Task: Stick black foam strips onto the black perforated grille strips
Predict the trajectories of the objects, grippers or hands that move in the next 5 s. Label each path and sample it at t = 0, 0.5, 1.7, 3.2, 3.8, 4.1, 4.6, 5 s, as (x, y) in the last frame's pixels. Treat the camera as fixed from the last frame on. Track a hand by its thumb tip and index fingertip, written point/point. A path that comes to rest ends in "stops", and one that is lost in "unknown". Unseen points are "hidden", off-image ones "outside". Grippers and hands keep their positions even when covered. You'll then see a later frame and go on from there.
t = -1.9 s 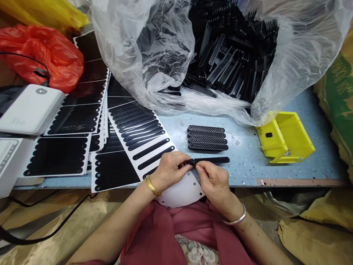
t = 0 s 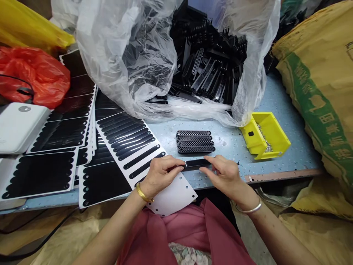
left hand: (183, 166)/(187, 165) (185, 165)/(190, 169) (182, 167)/(187, 169) (178, 167)/(184, 167) (168, 167)/(180, 161) (173, 173)/(185, 164) (182, 170)/(184, 164) (181, 169)/(184, 166)
right hand: (205, 166)/(205, 159) (200, 165)/(200, 162) (199, 165)/(199, 161) (200, 165)/(199, 161) (200, 165)/(200, 162) (199, 165)/(199, 162) (211, 161)/(204, 154) (206, 181)/(191, 163)

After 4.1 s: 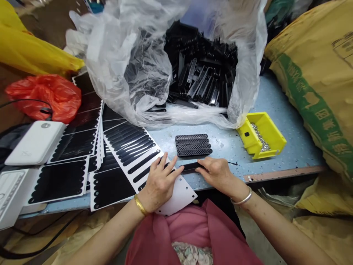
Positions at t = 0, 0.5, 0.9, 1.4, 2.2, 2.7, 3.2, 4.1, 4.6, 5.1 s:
black adhesive foam strip: hidden hidden hidden hidden (162, 187) (163, 188) (168, 178) (201, 154) (194, 153) (193, 153)
white backing sheet of foam strips: (143, 162) (143, 162) (143, 162) (143, 162) (152, 168) (155, 165) (155, 164) (139, 163) stops
left hand: (173, 176)/(184, 167) (182, 173)/(184, 167) (180, 172)/(184, 169) (179, 170)/(178, 162) (146, 211)/(150, 208) (148, 211)/(153, 205) (148, 203)/(151, 204) (167, 202)/(176, 196) (176, 155)/(178, 152) (177, 157)/(180, 153)
right hand: (198, 168)/(198, 164) (207, 162)/(201, 156) (205, 183)/(190, 165) (227, 159)/(222, 163) (199, 198)/(194, 199) (150, 205)/(158, 207) (173, 176)/(173, 179) (226, 157)/(225, 153) (210, 152)/(210, 150) (207, 151)/(208, 149)

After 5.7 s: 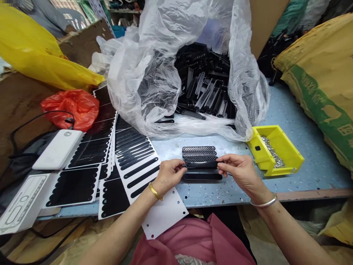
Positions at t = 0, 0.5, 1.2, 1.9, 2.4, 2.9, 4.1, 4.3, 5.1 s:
right hand: (216, 164)/(217, 162) (211, 166)/(213, 163) (222, 159)/(224, 157) (213, 163)/(215, 161) stops

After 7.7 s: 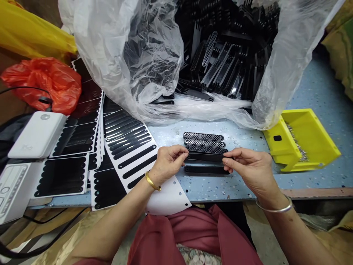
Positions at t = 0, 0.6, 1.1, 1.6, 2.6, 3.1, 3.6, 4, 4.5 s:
right hand: (222, 159)/(224, 157) (222, 159)/(224, 156) (224, 156)/(227, 158) (224, 156)/(225, 159) (225, 156)/(229, 151) (225, 156)/(232, 152) stops

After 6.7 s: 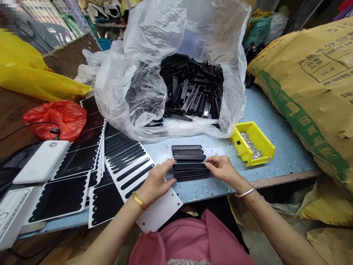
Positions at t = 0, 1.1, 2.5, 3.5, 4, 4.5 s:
black adhesive foam strip: (190, 166) (192, 167) (191, 168) (187, 166) (196, 165) (199, 166)
thin black pin tool: hidden (206, 153) (220, 152) (226, 170) (226, 173) (221, 168)
left hand: (173, 177)/(178, 162) (143, 203)/(140, 200) (176, 166)/(177, 164) (175, 170)/(177, 165) (195, 167)/(197, 168) (197, 167)/(197, 168)
right hand: (205, 164)/(204, 165) (211, 156)/(211, 157) (216, 158)/(212, 157) (225, 159)/(225, 159) (234, 173)/(232, 178) (225, 170)/(224, 174)

